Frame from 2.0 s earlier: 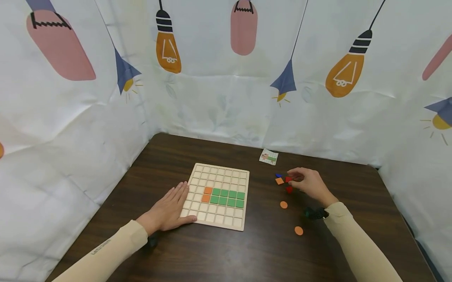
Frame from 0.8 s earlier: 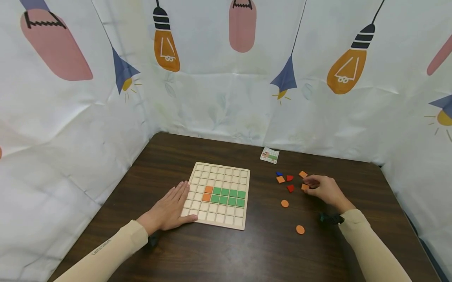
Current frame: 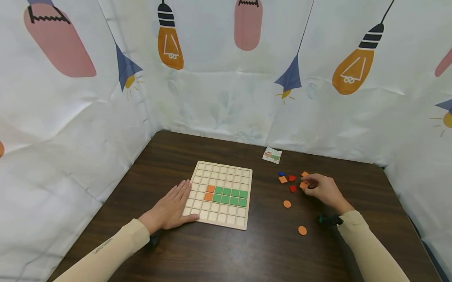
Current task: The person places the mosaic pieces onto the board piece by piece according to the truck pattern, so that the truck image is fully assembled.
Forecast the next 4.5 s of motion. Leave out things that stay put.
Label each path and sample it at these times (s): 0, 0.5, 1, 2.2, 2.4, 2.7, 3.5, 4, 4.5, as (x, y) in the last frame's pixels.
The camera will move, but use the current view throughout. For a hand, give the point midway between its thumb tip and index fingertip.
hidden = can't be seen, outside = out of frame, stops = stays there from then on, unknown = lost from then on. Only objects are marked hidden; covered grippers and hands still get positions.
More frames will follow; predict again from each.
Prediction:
orange square tile: (304, 185) (292, 181) (274, 176) (233, 172) (228, 173) (221, 175) (211, 181) stops
right hand: (298, 186) (286, 182) (268, 177) (225, 174) (220, 175) (212, 178) (202, 183) (201, 183) (210, 179)

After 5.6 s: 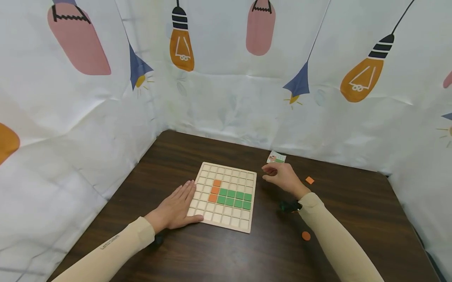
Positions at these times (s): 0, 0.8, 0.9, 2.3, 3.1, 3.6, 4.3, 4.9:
red quarter-circle tile: (296, 193) (296, 193) (296, 193) (296, 193) (298, 191) (297, 189) (289, 186) (275, 178)
right hand: (256, 174) (283, 183) (284, 184) (290, 192) (290, 192) (289, 190) (281, 187) (266, 180)

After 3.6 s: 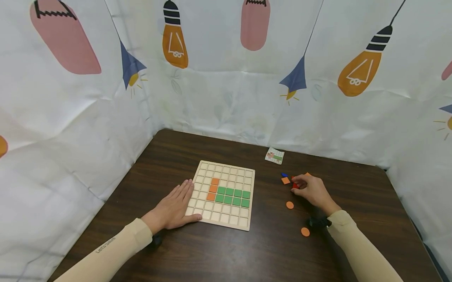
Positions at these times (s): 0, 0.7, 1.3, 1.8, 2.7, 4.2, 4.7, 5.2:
red quarter-circle tile: (295, 186) (288, 182) (273, 175) (256, 170) (226, 171) (206, 180) stops
right hand: (287, 187) (280, 184) (265, 177) (247, 172) (217, 173) (196, 184) stops

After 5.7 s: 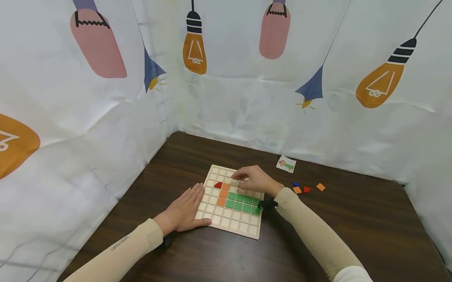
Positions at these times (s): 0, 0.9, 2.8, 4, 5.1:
right hand: (227, 183) (274, 181) (301, 188) (302, 190) (300, 192)

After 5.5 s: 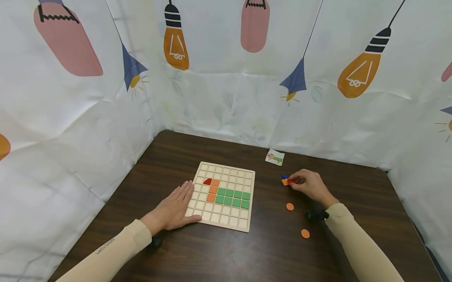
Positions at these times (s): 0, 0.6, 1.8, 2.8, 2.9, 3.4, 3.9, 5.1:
red quarter-circle tile: (291, 181) (279, 180) (240, 175) (207, 178) (206, 178) (201, 179) (197, 182) (197, 186)
right hand: (285, 184) (272, 182) (231, 179) (199, 182) (197, 182) (192, 184) stops

